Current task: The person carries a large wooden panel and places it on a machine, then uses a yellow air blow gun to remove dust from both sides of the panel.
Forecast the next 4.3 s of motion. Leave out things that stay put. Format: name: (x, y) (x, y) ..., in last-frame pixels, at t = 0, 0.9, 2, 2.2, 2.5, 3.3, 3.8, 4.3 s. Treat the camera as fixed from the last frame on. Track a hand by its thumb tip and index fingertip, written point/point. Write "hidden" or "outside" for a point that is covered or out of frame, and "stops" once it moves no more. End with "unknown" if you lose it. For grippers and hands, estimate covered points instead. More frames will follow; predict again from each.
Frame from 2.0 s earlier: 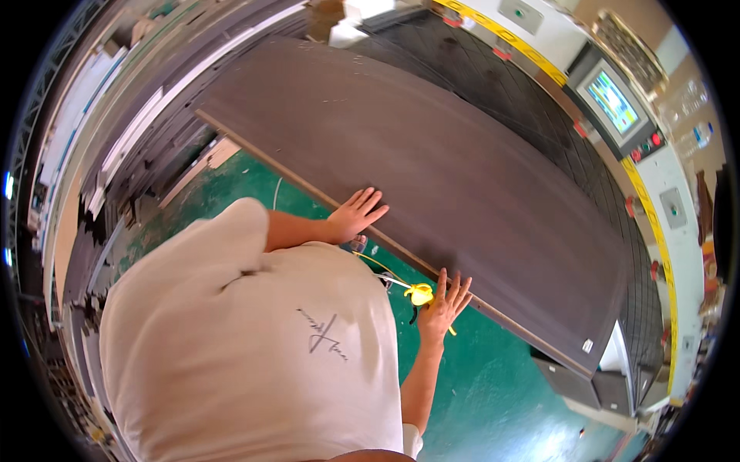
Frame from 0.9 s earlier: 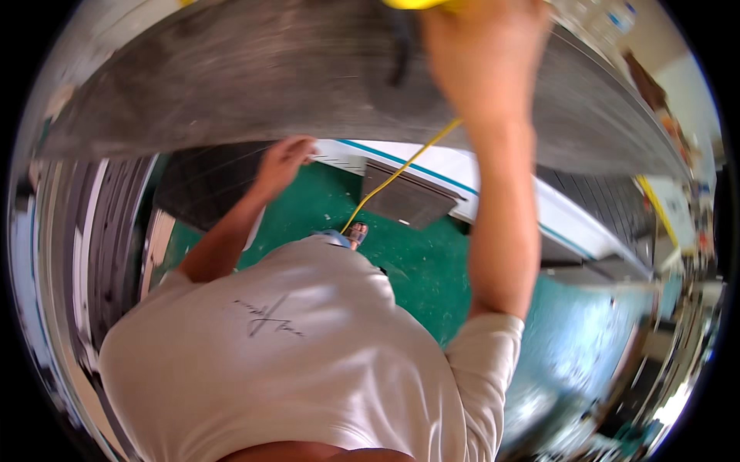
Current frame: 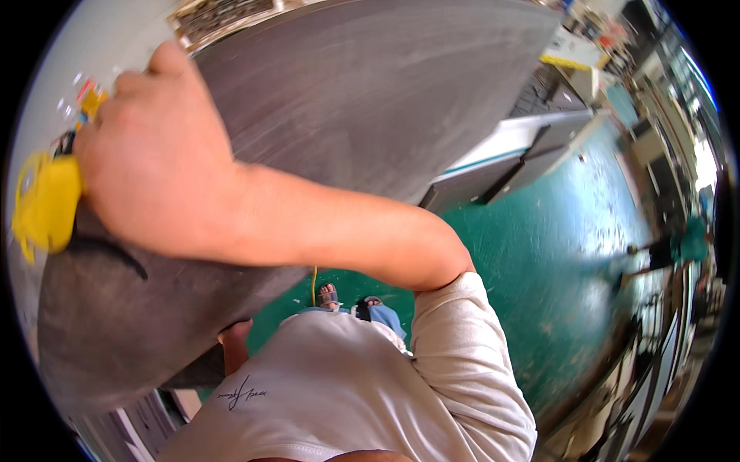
large dark brown wooden panel: (295, 144) (295, 299) (314, 273) (320, 257) (343, 249) (265, 288) stops
yellow air blow gun with hose: (49, 202) (257, 181) (331, 187) (357, 191) (370, 250) (263, 348) (172, 386) (148, 393)
left hand: (214, 316)/(228, 302) (314, 415)/(329, 397) (278, 375)/(293, 369) (280, 359)/(291, 358) (284, 372)/(273, 381) (219, 387)/(203, 387) (160, 410)/(150, 408) (150, 409)/(146, 410)
right hand: (101, 174)/(112, 160) (262, 192)/(273, 186) (326, 189)/(318, 193) (367, 187)/(353, 193) (373, 251)/(369, 261) (271, 356)/(274, 354) (175, 392)/(179, 391) (149, 395)/(152, 390)

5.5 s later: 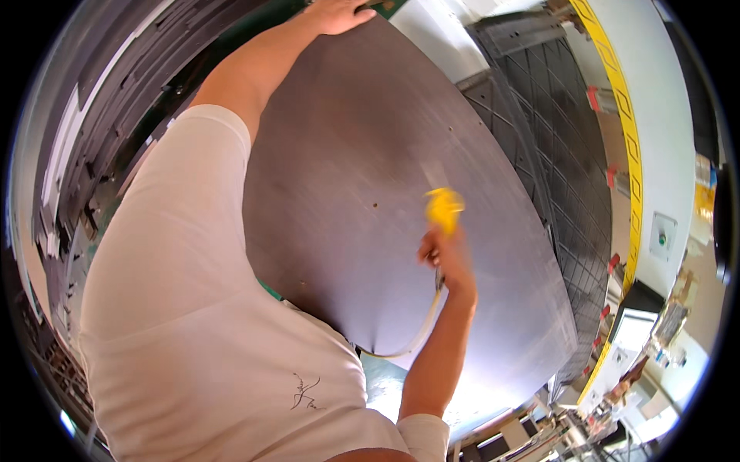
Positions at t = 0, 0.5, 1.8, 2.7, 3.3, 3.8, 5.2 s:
yellow air blow gun with hose: (444, 210) (476, 264) (434, 289) (424, 410) (443, 404) (541, 335) (469, 415)
left hand: (363, 9)/outside (443, 103)/(450, 75) (344, 165)/(351, 132) (442, 355)/(463, 348) (483, 324)/(501, 312) (541, 255)/(554, 235) (498, 366)/(512, 361)
right hand: (431, 226)/(431, 230) (455, 275)/(453, 278) (427, 303)/(427, 305) (418, 409)/(416, 408) (439, 404)/(437, 402) (530, 336)/(526, 337) (465, 418)/(464, 415)

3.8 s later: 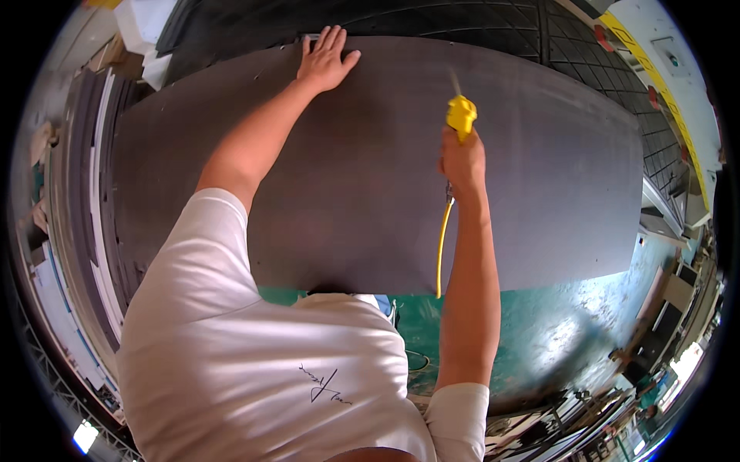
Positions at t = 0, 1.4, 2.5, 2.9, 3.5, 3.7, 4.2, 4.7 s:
yellow air blow gun with hose: (461, 117) (521, 324) (595, 281) (622, 179) (637, 179) (632, 209) (627, 275) (617, 310)
left hand: (354, 55)/(340, 29) (500, 219)/(518, 197) (553, 137)/(551, 108) (568, 93)/(564, 66) (630, 128)/(629, 105) (637, 141)/(636, 122) (628, 193)/(635, 181) (614, 259)/(625, 249)
right hand: (438, 133)/(440, 141) (513, 332)/(517, 326) (590, 290)/(588, 287) (619, 188)/(615, 187) (633, 185)/(628, 188) (633, 215)/(629, 216) (622, 277)/(618, 280) (612, 314)/(608, 313)

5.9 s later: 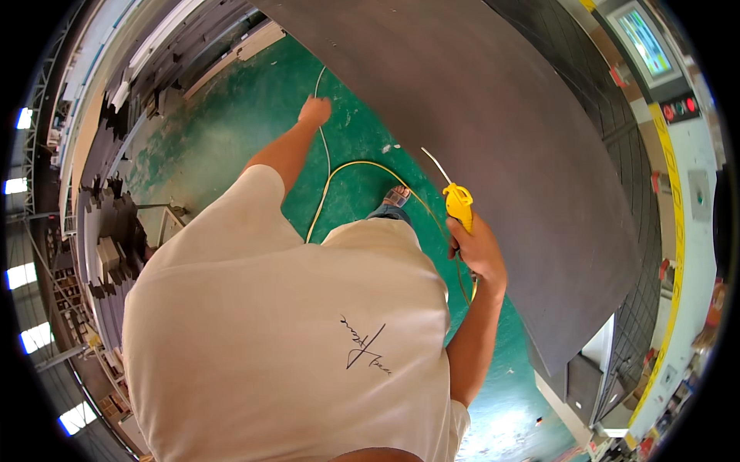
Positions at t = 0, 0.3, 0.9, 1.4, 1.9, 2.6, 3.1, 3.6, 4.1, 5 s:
yellow air blow gun with hose: (459, 206) (431, 105) (262, 66) (268, 65) (274, 22) stops
small dark scraper blade: hidden hidden hidden outside (393, 105) (378, 142) (379, 145) (393, 147) (385, 140) (384, 137)
left hand: (335, 103)/(330, 101) (378, 171)/(386, 173) (292, 79)/(295, 85) (286, 70)/(287, 76) (290, 30)/(278, 41) stops
right hand: (451, 223)/(451, 222) (408, 122)/(410, 112) unknown

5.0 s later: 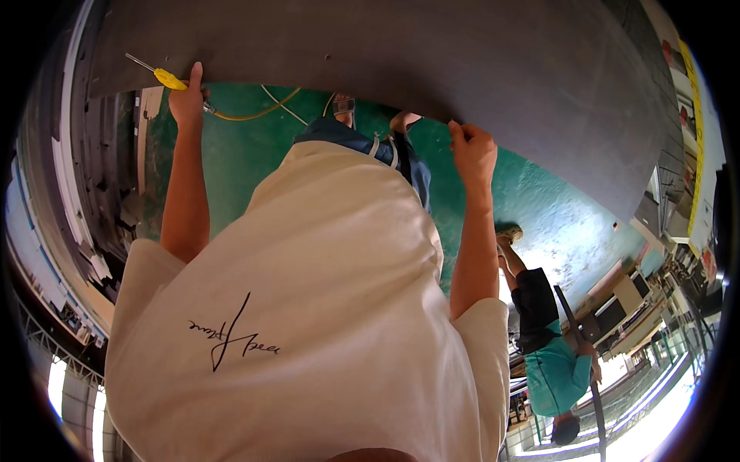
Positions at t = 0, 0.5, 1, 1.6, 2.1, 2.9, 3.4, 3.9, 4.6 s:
yellow air blow gun with hose: (169, 80) (171, 80) (171, 78) (170, 73) (245, 82) (292, 91) (373, 111) (492, 159) (482, 168)
small dark scraper blade: (452, 124) (473, 127) (542, 148) (360, 83) (543, 134) (605, 197) (622, 218) (614, 92) (664, 110)
left hand: (201, 63)/(199, 85) (202, 62)/(200, 85) (202, 61)/(201, 84) (200, 62)/(197, 80) (280, 74)/(274, 84) (318, 79)/(316, 96) (399, 94)/(389, 103) (507, 150)/(492, 162) (495, 154)/(479, 163)
right hand: (456, 122)/(459, 131) (475, 124)/(472, 133) (536, 152)/(541, 151) (353, 88)/(353, 85) (542, 138)/(543, 139) (564, 167)/(567, 170) (620, 221)/(619, 222) (615, 99)/(615, 95) (666, 113)/(666, 111)

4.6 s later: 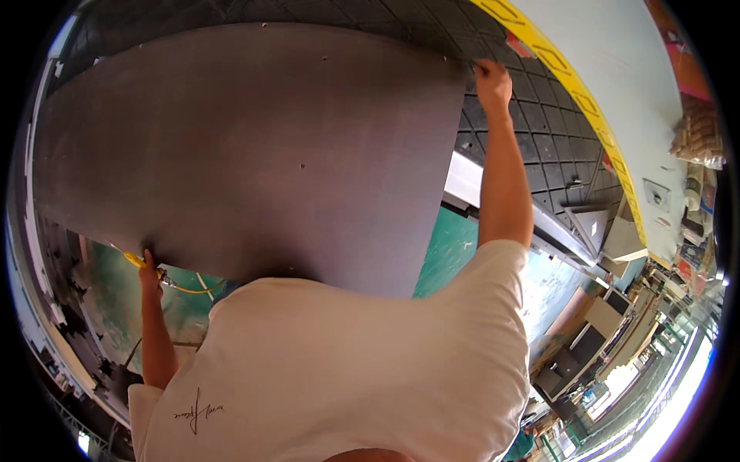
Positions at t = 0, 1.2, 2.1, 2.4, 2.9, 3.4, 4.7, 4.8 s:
yellow air blow gun with hose: (135, 261) (136, 251) (136, 315) (100, 302) (98, 307) (65, 258) (66, 252) (66, 250)
small dark scraper blade: (472, 65) (442, 231) hidden hidden hidden hidden (37, 146) (37, 155)
left hand: (146, 248)/(152, 255) (153, 244)/(157, 253) (147, 318)/(145, 314) (102, 312)/(101, 309) (103, 309)/(105, 307) (67, 256)/(71, 255) (67, 249)/(70, 251) (66, 248)/(70, 250)
right hand: (477, 67)/(479, 63) (438, 241)/(443, 235) (250, 17)/(261, 13) (135, 40)/(142, 36) (170, 27)/(179, 24) (59, 84)/(63, 80) (37, 147)/(37, 146) (37, 155)/(37, 155)

